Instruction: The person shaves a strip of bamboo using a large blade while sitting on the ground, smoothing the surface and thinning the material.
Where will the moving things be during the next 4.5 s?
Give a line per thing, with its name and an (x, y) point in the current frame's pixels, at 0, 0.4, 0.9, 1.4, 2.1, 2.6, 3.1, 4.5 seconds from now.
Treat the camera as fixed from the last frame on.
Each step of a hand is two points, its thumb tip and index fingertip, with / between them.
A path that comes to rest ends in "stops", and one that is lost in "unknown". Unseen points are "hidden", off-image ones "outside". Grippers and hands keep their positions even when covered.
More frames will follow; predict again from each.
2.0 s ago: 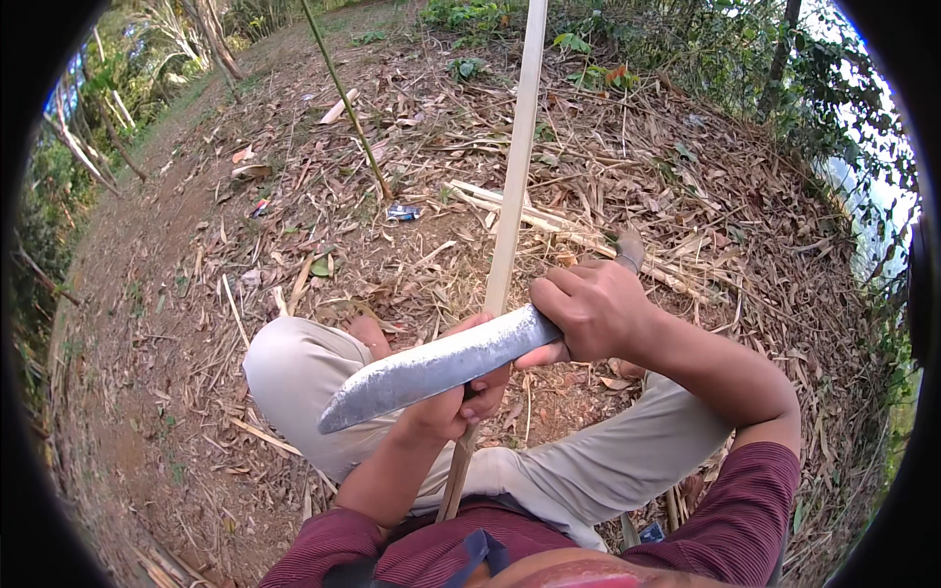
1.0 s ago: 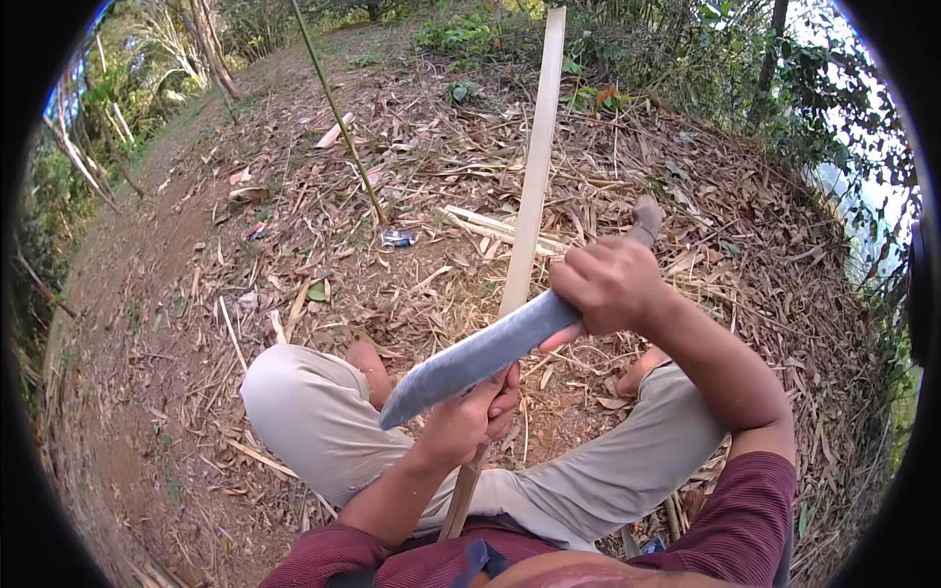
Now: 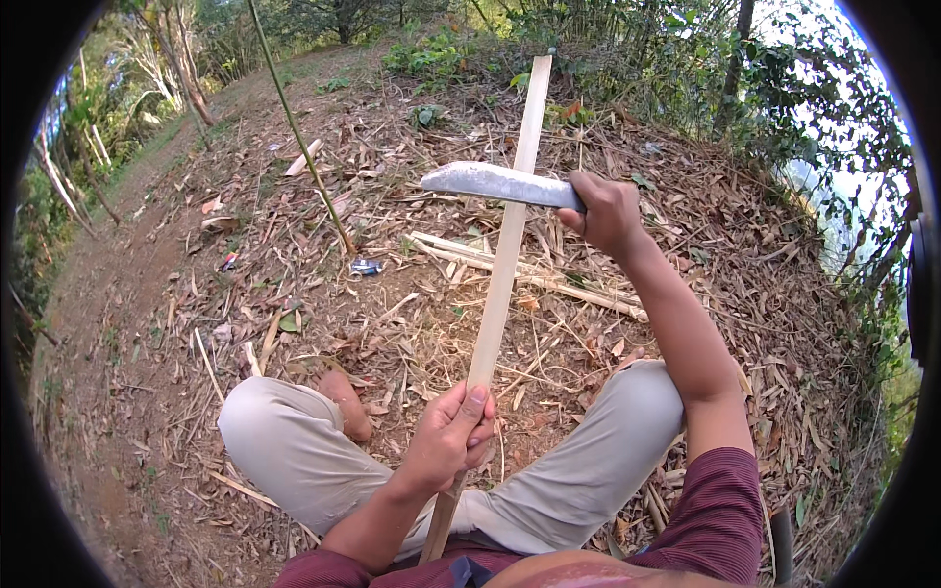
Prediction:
large steel machete: (541, 191) (588, 149) (498, 210) (545, 159) (436, 399) (535, 187) (445, 358) (468, 349)
wide bamboo strip with forked end: (498, 294) (455, 297) (462, 315) (471, 320) (426, 328) (434, 324) stops
left hand: (484, 385)/(493, 411) (451, 372)/(469, 378) (453, 382)/(475, 372) (448, 384)/(474, 401) (432, 384)/(451, 390) (435, 387)/(460, 403) (423, 368)/(463, 382) (447, 390)/(466, 409)
right hand: (561, 182)/(582, 189) (581, 138)/(567, 184) (467, 255)/(480, 265) (507, 200)/(511, 224) (452, 421)/(480, 361) (511, 206)/(554, 233) (462, 374)/(504, 344) (483, 361)/(514, 313)

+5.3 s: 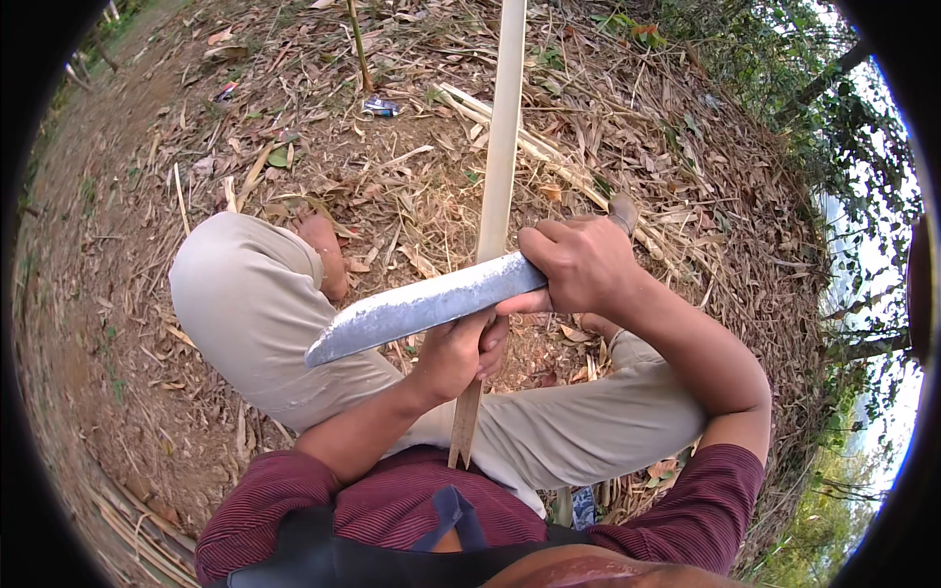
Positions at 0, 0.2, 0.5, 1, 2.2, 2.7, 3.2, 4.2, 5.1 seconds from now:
large steel machete: (482, 285) (505, 256) (638, 100) (494, 200) (537, 135) (551, 152) (550, 108) (572, 121) (598, 70)
wide bamboo strip with forked end: (498, 184) (497, 176) (489, 188) (496, 150) hidden outside outside (361, 9) outside
left hand: (492, 294)/(499, 323) (494, 284)/(509, 304) (483, 293)/(499, 309) (466, 261)/(504, 290) unknown
right hand: (498, 318)/(546, 261) (518, 287)/(563, 232) (617, 125)/(643, 167) (514, 226)/(569, 211) (546, 146)/(565, 203) (539, 150)/(547, 198) (500, 128)/(508, 142) (539, 142)/(550, 153) (559, 97)/(571, 88)

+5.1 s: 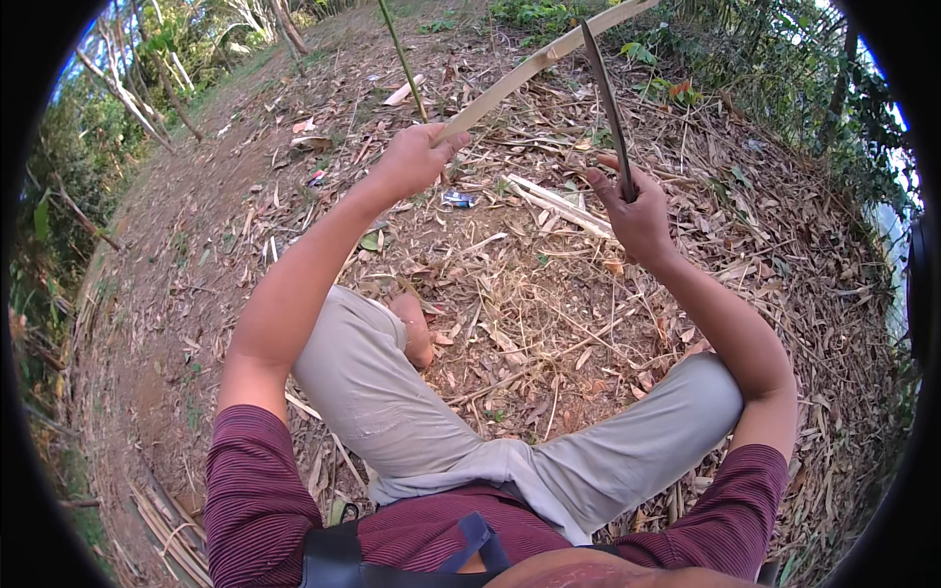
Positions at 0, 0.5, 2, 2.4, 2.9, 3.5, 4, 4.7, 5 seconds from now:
large steel machete: (619, 147) (719, 95) (582, 207) (606, 196) (653, 146) (665, 167) (575, 239) (659, 188) (683, 173)
wide bamboo strip with forked end: (493, 97) (582, 174) (591, 161) (598, 164) (583, 206) (528, 144) (352, 112) (352, 150) (365, 201)
left hand: (469, 141)/(463, 144) (586, 194)/(567, 205) (558, 244)/(554, 284) (552, 266)/(546, 308) (533, 289)/(524, 327) (513, 219)/(530, 258) (445, 169)/(487, 178) (205, 192)/(179, 141) (269, 258)/(253, 250)
right hand: (591, 178)/(603, 167) (626, 142)/(619, 148) (594, 233)/(634, 217) (633, 197)/(657, 207) (658, 178)/(681, 194) (644, 170)/(651, 203) (538, 267)/(548, 262) (628, 203)/(635, 206) (656, 177)/(660, 165)

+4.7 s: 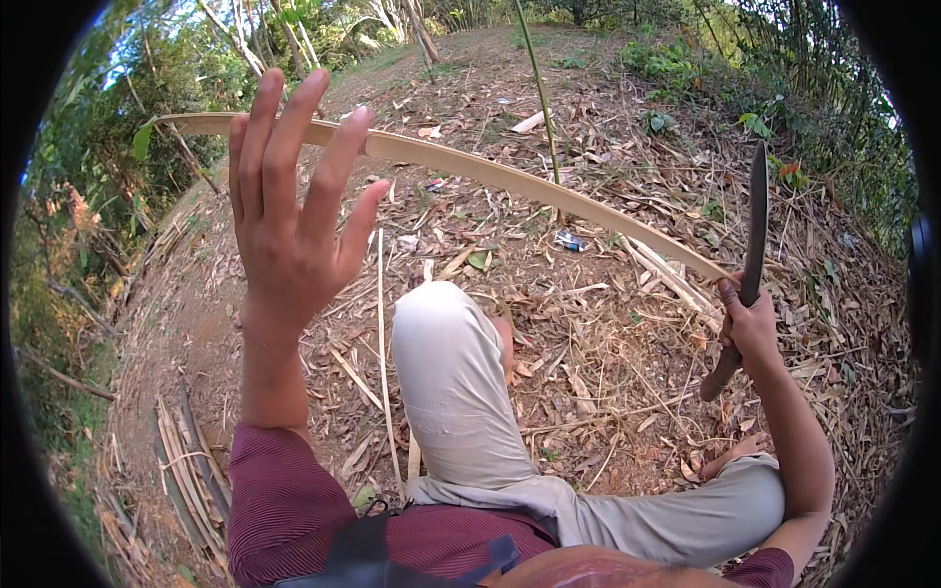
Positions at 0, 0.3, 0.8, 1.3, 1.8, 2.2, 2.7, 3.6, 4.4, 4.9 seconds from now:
large steel machete: (753, 272) (776, 261) (641, 283) (623, 361) (650, 326) (698, 260) (620, 373) (632, 377) (648, 366) (729, 220)
wide bamboo strip with forked end: (485, 172) (500, 225) (690, 223) (656, 255) (634, 261) (631, 261) (660, 285) (653, 296) (667, 286) (677, 311)
left hand: (366, 174)/(359, 120) (399, 251)/(381, 239) (616, 297)/(624, 336) (625, 361)/(628, 389) (615, 348)/(624, 375) (607, 341)/(622, 371) (620, 372)/(622, 405) (617, 369)/(630, 388) (622, 374)/(623, 415) (628, 385)/(623, 427)
right hand: (724, 281)/(729, 284) (752, 260)/(758, 249) (661, 319)/(690, 301) (626, 389)/(675, 346) (663, 332)/(706, 308) (705, 291)/(733, 313) (618, 399)/(666, 364) (629, 400)/(678, 378) (652, 374)/(700, 344) (726, 254)/(752, 276)

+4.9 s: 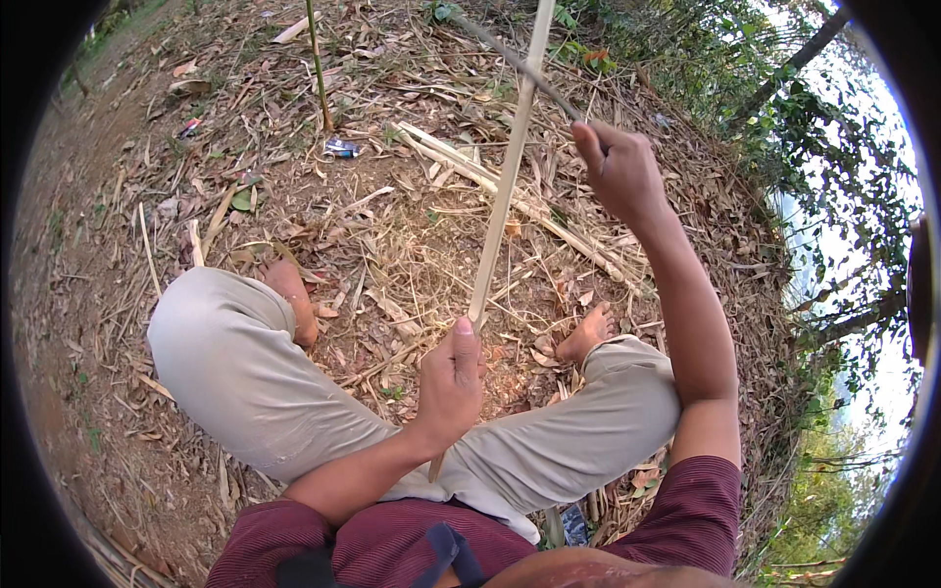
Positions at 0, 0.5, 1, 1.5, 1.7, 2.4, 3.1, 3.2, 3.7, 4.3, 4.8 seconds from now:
large steel machete: (559, 100) (657, 2) (733, 58) (618, 160) (562, 166) (614, 113) (472, 231) (471, 236) (537, 157) (525, 193) (511, 211)
wide bamboo strip with forked end: (500, 213) (569, 214) (615, 227) (485, 118) (413, 44) (316, 150) (417, 342) (422, 343) (418, 304) (428, 291) (369, 236)
left hand: (461, 319)/(471, 362) (500, 336)/(502, 372) (530, 371)/(525, 388) (477, 245)/(494, 276) (446, 154)/(475, 179) (352, 155)/(324, 93) (470, 239)/(480, 260) (478, 247)/(489, 268) (450, 252)/(459, 273) (469, 402)/(454, 377) (216, 312)/(241, 237)
right hand: (560, 140)/(590, 161) (652, 21)/(671, 74) (723, 32)/(723, 78) (607, 134)/(613, 178) (530, 146)/(541, 187) (550, 149)/(601, 161) (524, 236)/(530, 222) (523, 242)/(527, 230) (524, 189)/(543, 201) (499, 189)/(502, 199) (488, 199)/(487, 213)

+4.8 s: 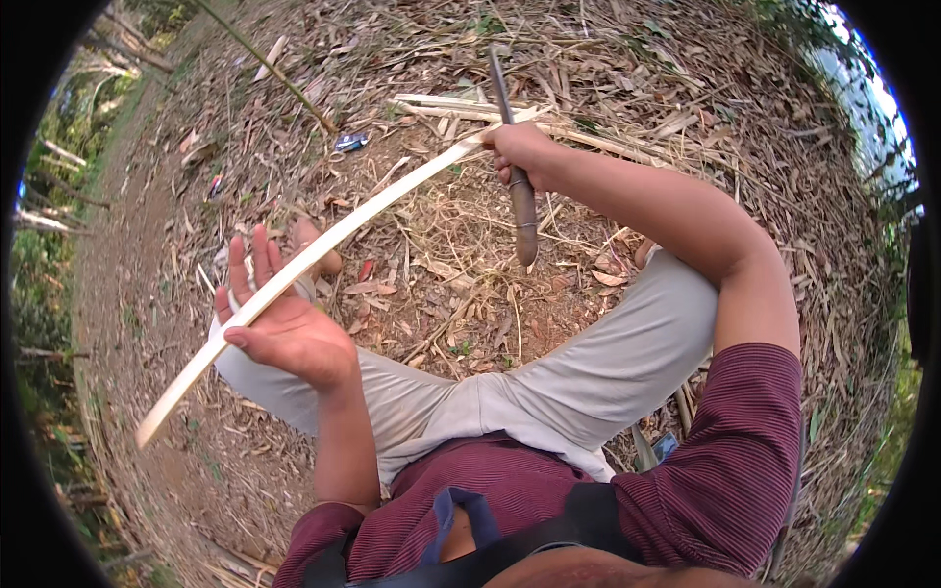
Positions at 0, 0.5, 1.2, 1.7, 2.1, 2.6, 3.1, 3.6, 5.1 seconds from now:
large steel machete: (512, 140) (519, 179) (521, 125) (533, 118) (510, 175) (514, 201) (514, 201) (508, 201) (414, 248)
wide bamboo strip with forked end: (353, 220) (252, 183) hidden hidden hidden (220, 239) (235, 209) (240, 208) (259, 169)
narrow pale bamboo strip: (537, 125) (537, 125) (537, 125) (525, 120) (496, 180) (513, 212) (508, 211) (505, 210) (495, 216)
left hand: (224, 331)/(232, 270) (86, 181)/(118, 189) unknown
right hand: (482, 137)/(488, 150) (534, 189)/(541, 192) (525, 138)/(531, 132) (544, 129)/(543, 121) (512, 185)/(520, 176) (513, 211)/(524, 206) (514, 212)/(522, 207) (507, 211)/(517, 208) (418, 272)/(420, 262)

